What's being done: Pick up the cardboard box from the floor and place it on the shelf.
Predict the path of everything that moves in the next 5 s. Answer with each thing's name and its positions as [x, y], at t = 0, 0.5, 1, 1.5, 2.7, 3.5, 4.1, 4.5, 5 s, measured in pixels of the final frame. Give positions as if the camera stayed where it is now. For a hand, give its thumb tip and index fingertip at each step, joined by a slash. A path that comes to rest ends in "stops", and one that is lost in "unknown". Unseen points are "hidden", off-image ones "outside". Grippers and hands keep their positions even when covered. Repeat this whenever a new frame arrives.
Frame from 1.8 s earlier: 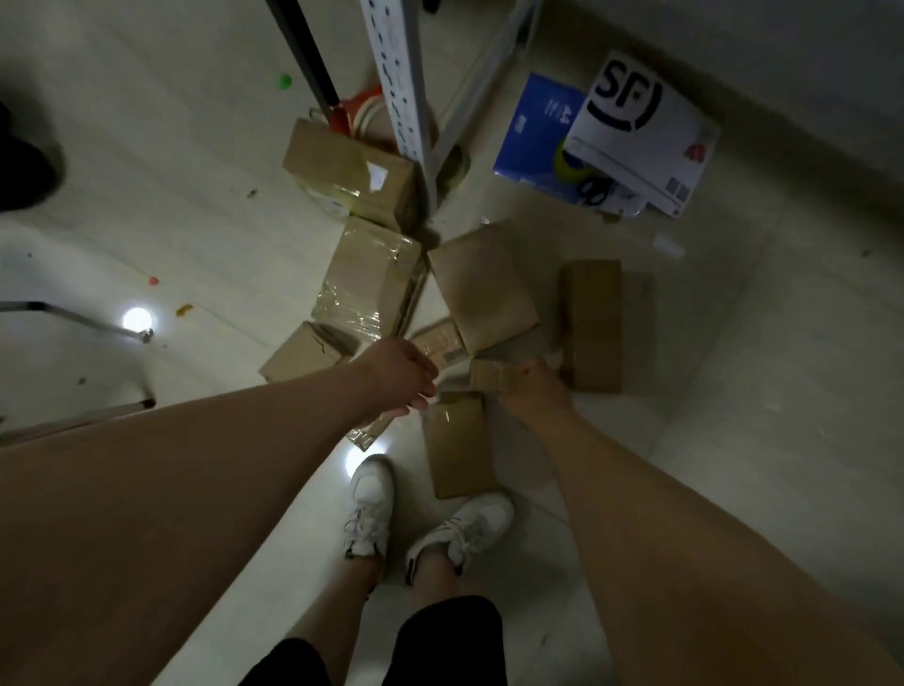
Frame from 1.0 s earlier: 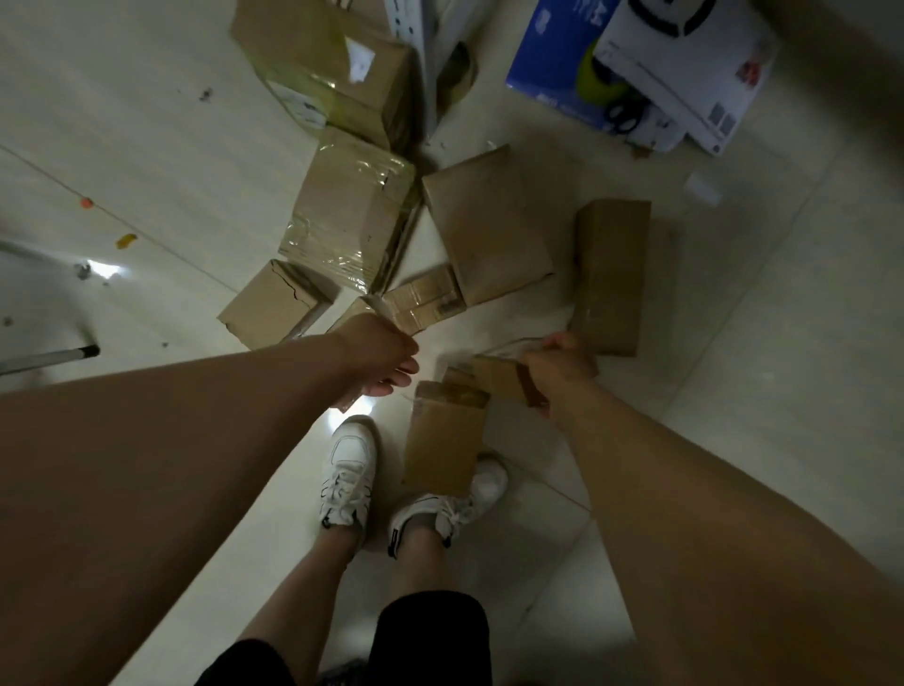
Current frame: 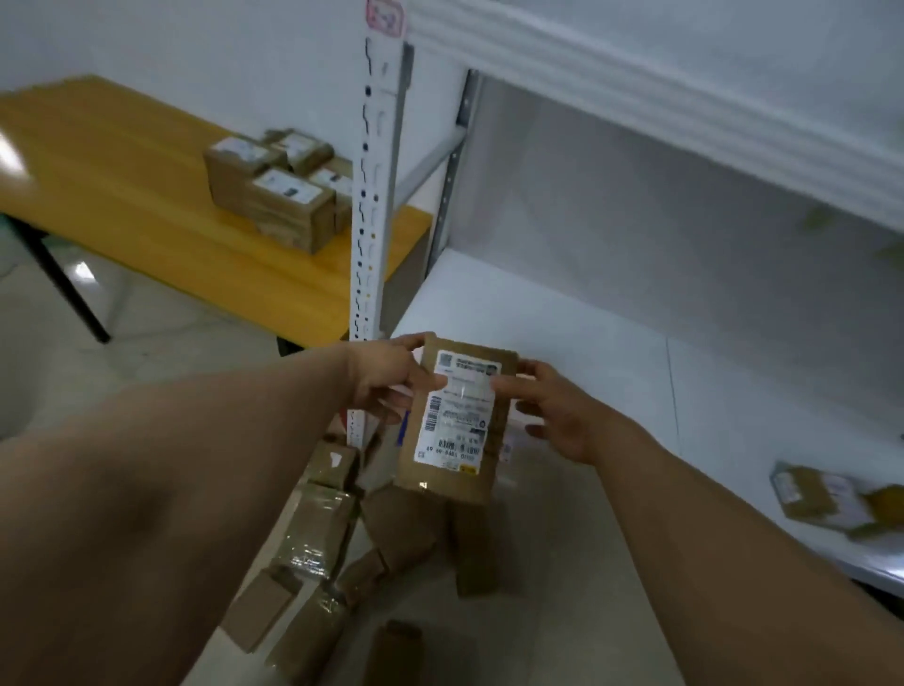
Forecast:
flat cardboard box with white shipping label: [458, 419] [498, 294] [531, 244] [539, 315] [640, 424] [773, 438] [763, 471] [762, 473] [743, 476]
left hand: [442, 389]/[445, 349] [484, 254]/[468, 275] [459, 215]/[454, 245] [527, 253]/[541, 226] [605, 400]/[620, 374] [768, 420]/[769, 380] [763, 427]/[747, 414] [760, 424]/[744, 417] [688, 422]/[682, 425]
right hand: [489, 382]/[499, 368] [549, 261]/[536, 271] [591, 203]/[574, 227] [545, 202]/[562, 160] [706, 456]/[717, 415] [812, 451]/[796, 418] [808, 481]/[790, 450] [805, 476]/[780, 441] [728, 433]/[720, 435]

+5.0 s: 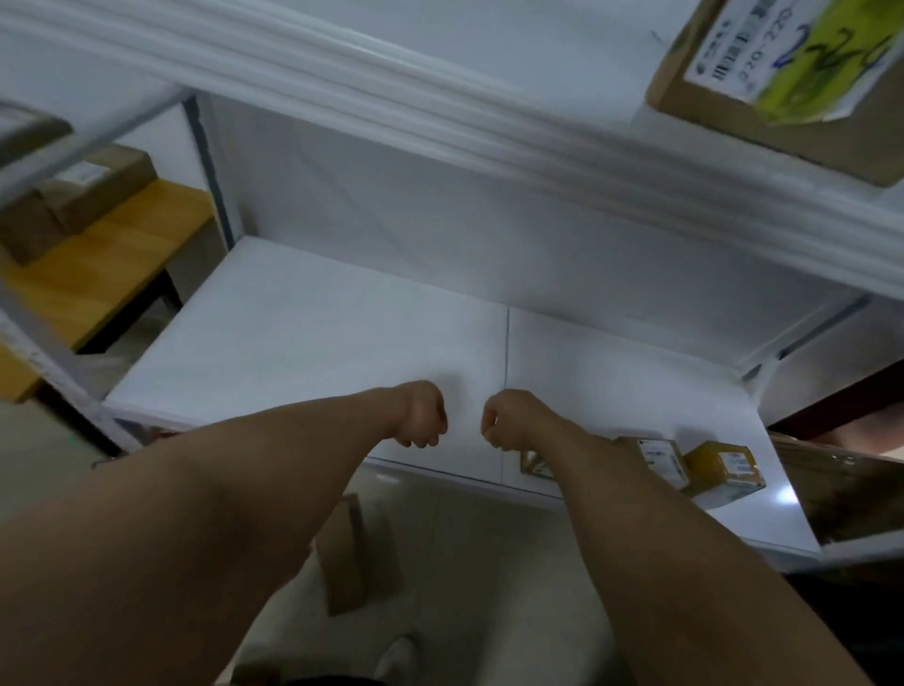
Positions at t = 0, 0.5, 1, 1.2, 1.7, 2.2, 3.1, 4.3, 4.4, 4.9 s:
small cardboard box marked 2-3-1: hidden outside outside outside outside outside [59, 565] outside outside outside
left hand: [433, 432]/[438, 432] [89, 557]/[92, 566] outside outside outside outside [5, 560]/[19, 601] outside outside outside
right hand: [492, 433]/[490, 434] [166, 561]/[162, 573] [109, 669]/[107, 680] [157, 670]/[179, 665] outside/[237, 666] outside/[233, 681] [73, 517]/[112, 508] outside outside outside

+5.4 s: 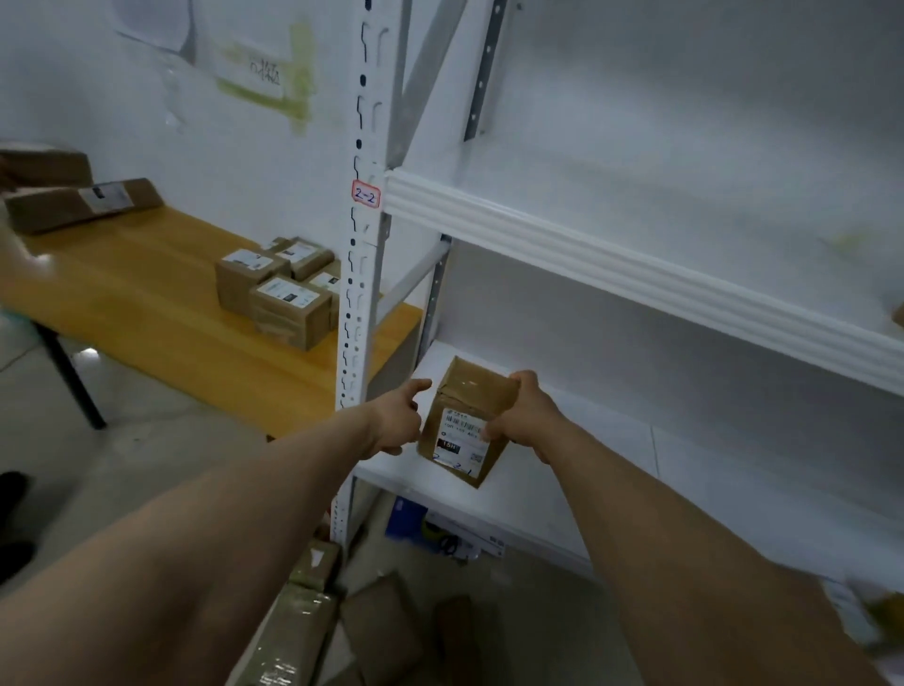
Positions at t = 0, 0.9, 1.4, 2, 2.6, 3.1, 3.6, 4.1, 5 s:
small cardboard box marked 2-3-1: [468, 421] [442, 421] stops
large taped cardboard box marked 2-1-2: [316, 563] [316, 563] [316, 563] [316, 563] [316, 563] [290, 557] [291, 547] [264, 577] [245, 471]
left hand: [416, 435]/[431, 379] [408, 441]/[408, 434] [408, 468]/[410, 460] [284, 640]/[285, 643] [269, 651]/[275, 654] [271, 617]/[277, 616] [253, 637]/[256, 642] [223, 520]/[235, 577] [114, 601]/[130, 465]
right hand: [484, 436]/[505, 383] [452, 425]/[466, 387] [451, 436]/[470, 382] [363, 594]/[360, 600] [337, 621]/[336, 612] [303, 590]/[306, 537] [297, 576]/[306, 526] [296, 587]/[271, 520] [322, 367]/[333, 441]

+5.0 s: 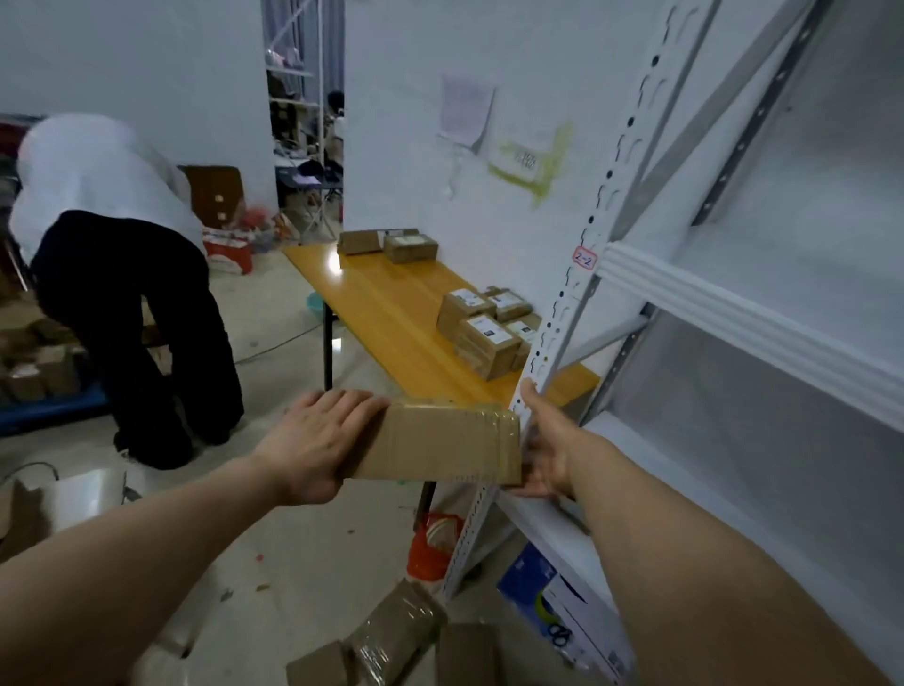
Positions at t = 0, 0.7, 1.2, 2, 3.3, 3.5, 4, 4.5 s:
large taped cardboard box marked 2-1-2: [431, 443] [468, 401] [534, 223] [827, 103] hidden hidden hidden hidden
left hand: [349, 478]/[384, 398] [370, 353]/[384, 389] [440, 276]/[463, 290] [665, 51]/[670, 59] unknown
right hand: [514, 379]/[501, 444] [553, 417]/[544, 401] [543, 311]/[560, 315] outside unknown

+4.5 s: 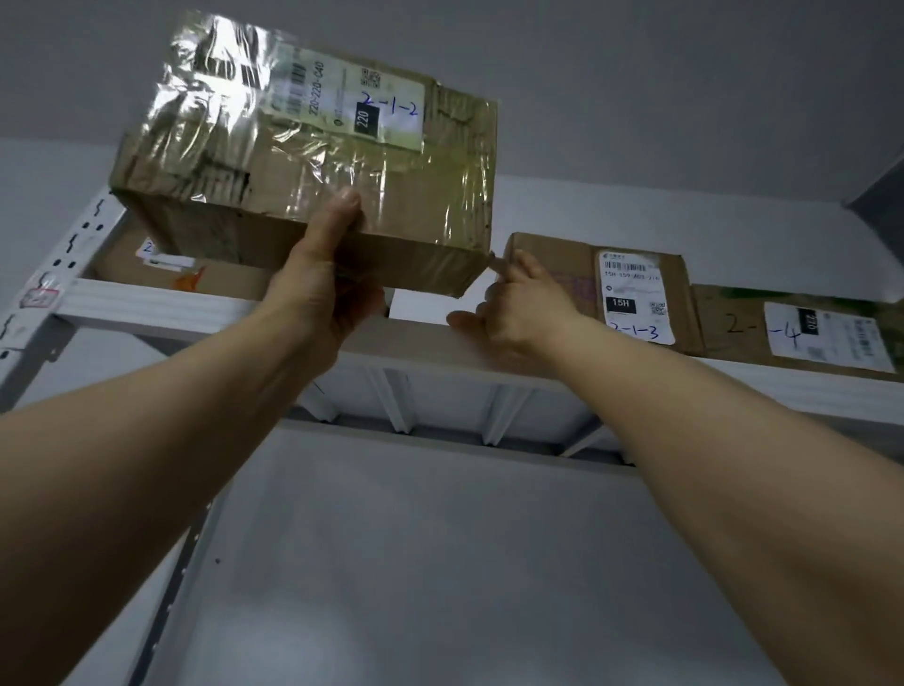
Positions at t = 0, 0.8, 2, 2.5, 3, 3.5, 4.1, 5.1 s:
large taped cardboard box marked 2-1-2: [311, 156] [404, 185] [479, 221] [517, 235] [532, 260] [516, 278] [501, 287] [419, 287]
cardboard box marked 2-1-3: [603, 293] [683, 307] [702, 315] stops
left hand: [356, 191]/[371, 225] [434, 215]/[438, 247] [382, 210]/[313, 256] [385, 248]/[398, 266] [410, 264]/[407, 280] [398, 298]/[395, 286] [397, 329]/[401, 342] [190, 476]/[197, 489]
right hand: [453, 314]/[484, 322] [524, 319]/[565, 321] [568, 226]/[588, 249] [580, 268]/[617, 270] [605, 271]/[636, 257] [582, 298]/[604, 284] [566, 315]/[573, 304] [303, 443]/[319, 504]

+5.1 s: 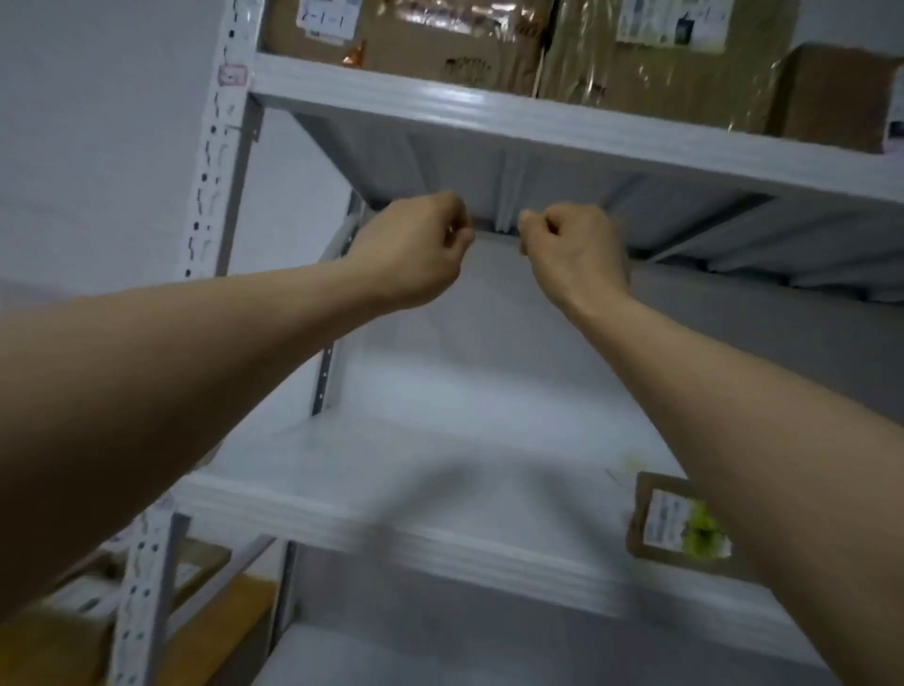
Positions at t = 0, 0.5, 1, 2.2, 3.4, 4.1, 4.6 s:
left hand: [467, 224]/[461, 235] [246, 635]/[231, 665] outside outside outside outside outside
right hand: [533, 207]/[536, 254] [298, 619]/[303, 664] outside outside outside outside outside

